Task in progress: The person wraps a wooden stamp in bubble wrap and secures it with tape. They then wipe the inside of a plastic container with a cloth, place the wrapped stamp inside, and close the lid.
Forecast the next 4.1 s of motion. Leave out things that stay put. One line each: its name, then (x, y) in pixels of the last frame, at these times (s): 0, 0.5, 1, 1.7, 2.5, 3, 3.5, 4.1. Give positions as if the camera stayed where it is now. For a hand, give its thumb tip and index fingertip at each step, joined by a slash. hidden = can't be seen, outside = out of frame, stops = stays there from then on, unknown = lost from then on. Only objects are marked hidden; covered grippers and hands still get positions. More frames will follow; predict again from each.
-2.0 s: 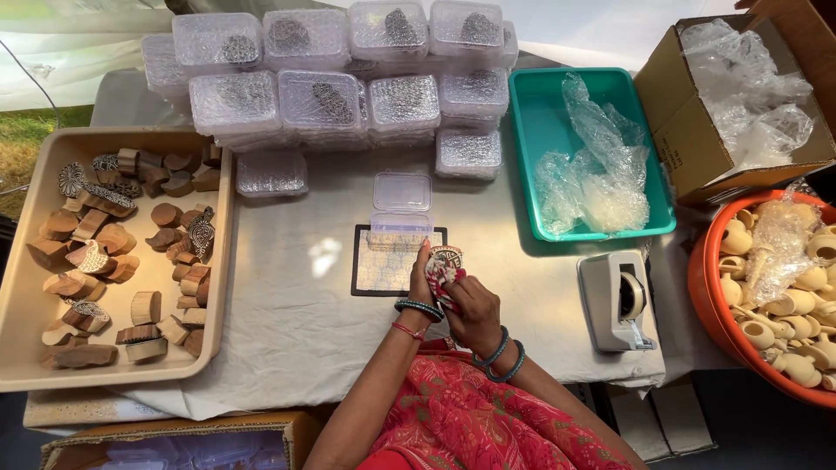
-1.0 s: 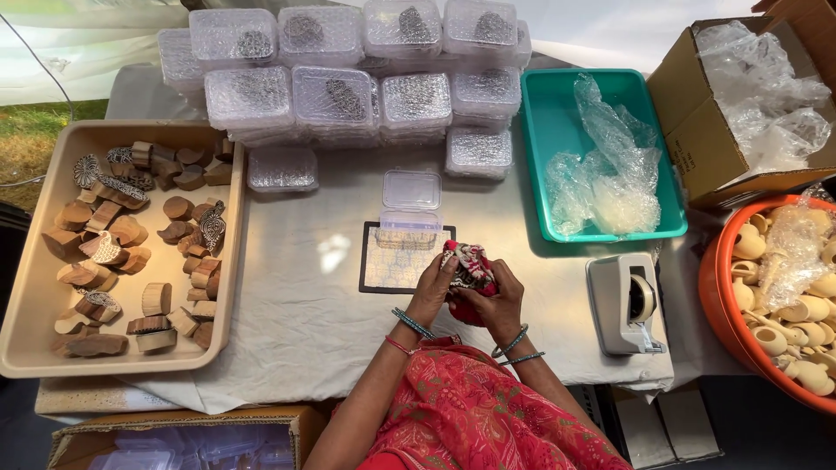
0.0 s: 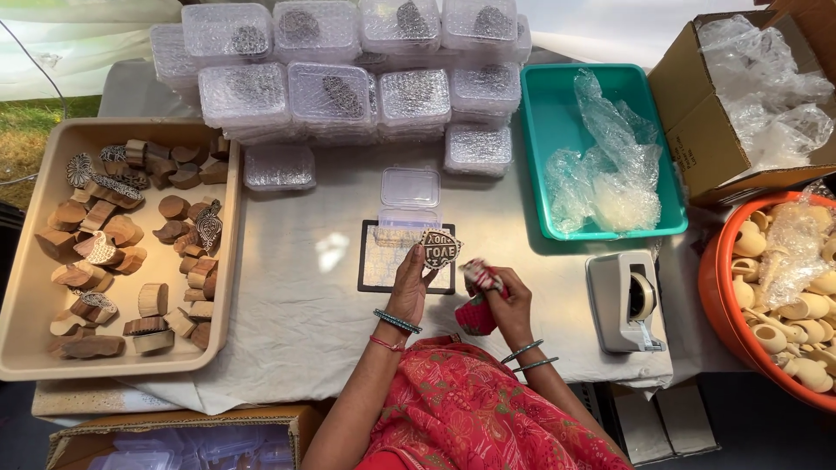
round carved wooden stamp: (439, 249) (454, 253) (439, 260) (449, 280) (435, 265) (423, 261) (439, 268) (475, 252)
red patterned cloth: (479, 296) (449, 305) (543, 263) (472, 278) (475, 282) (438, 307) (511, 305) (555, 302)
left hand: (415, 249)/(432, 242) (440, 258)/(445, 239) (435, 261)/(438, 250) (455, 295)/(424, 234) (423, 257)/(424, 253) (419, 261)/(406, 256) (432, 267)/(422, 255) (465, 294)/(463, 301)
right hand: (488, 296)/(476, 276) (454, 269)/(447, 263) (559, 253)/(559, 238) (470, 260)/(459, 255) (477, 272)/(474, 261) (443, 320)/(437, 300) (502, 295)/(502, 269) (466, 274)/(474, 223)

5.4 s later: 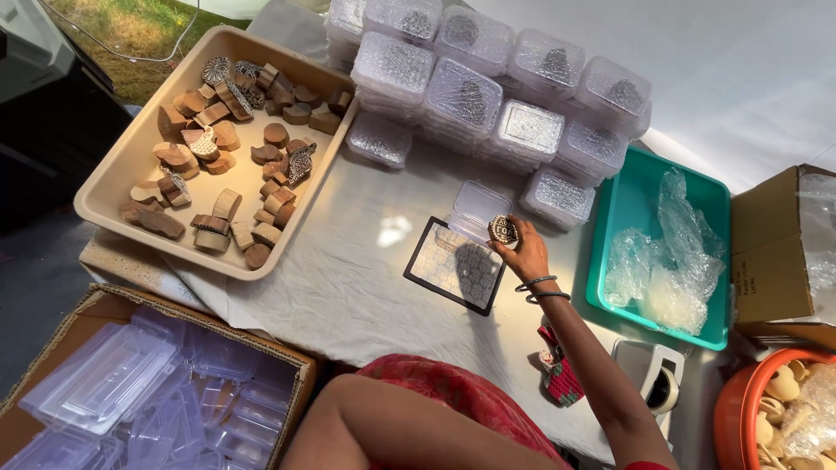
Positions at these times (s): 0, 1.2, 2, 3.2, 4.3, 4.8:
round carved wooden stamp: (503, 231) (491, 243) (469, 231) stops
left hand: (613, 447)/(623, 429) (447, 256)/(453, 244) (451, 255)/(453, 240) (459, 275)/(455, 273) (473, 300)/(469, 302) (460, 261)/(471, 251)
right hand: (486, 244)/(510, 216) (485, 249)/(492, 235) (462, 245)/(484, 224) (466, 246)/(482, 228) (478, 247)/(486, 233) (487, 243)/(481, 237)

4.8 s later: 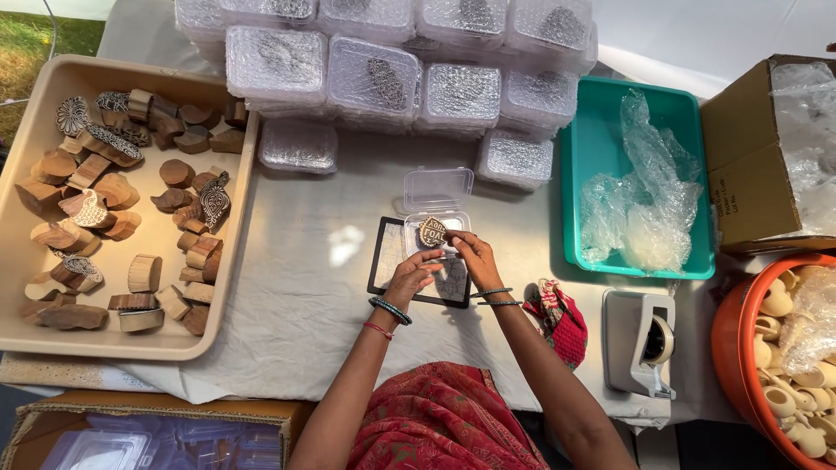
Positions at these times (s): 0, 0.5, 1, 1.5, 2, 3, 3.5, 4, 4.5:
left hand: (429, 268)/(439, 252) (410, 246)/(409, 235) (394, 234)/(398, 223) (421, 270)/(407, 235) (413, 272)/(409, 233) (412, 274)/(409, 233) (410, 275)/(409, 233) (424, 269)/(409, 234) (419, 270)/(410, 234)
right hand: (454, 240)/(447, 233) (505, 281)/(504, 278) (525, 397)/(542, 365) (449, 269)/(442, 255) (434, 241)/(437, 237) (423, 240)/(418, 242) (471, 253)/(474, 256) (442, 250)/(451, 226) (463, 205)/(482, 171)

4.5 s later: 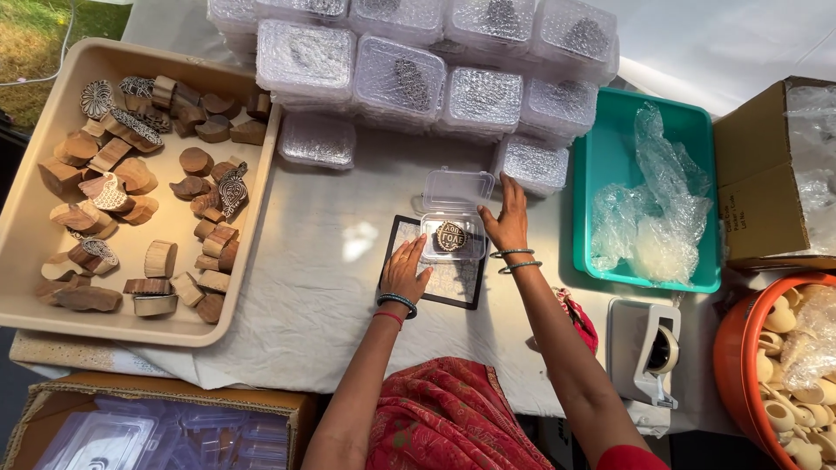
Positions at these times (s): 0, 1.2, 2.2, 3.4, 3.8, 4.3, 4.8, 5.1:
red patterned cloth: (576, 321) (576, 321) (576, 321) (470, 243) (533, 270) (437, 186) outside (559, 306)
right hand: (479, 207)/(500, 175) (460, 271)/(477, 223) (459, 265)/(478, 226) (456, 265)/(453, 244) (535, 278)/(529, 259) (451, 198)/(438, 196) (589, 443)/(590, 438) (569, 309)/(562, 296)

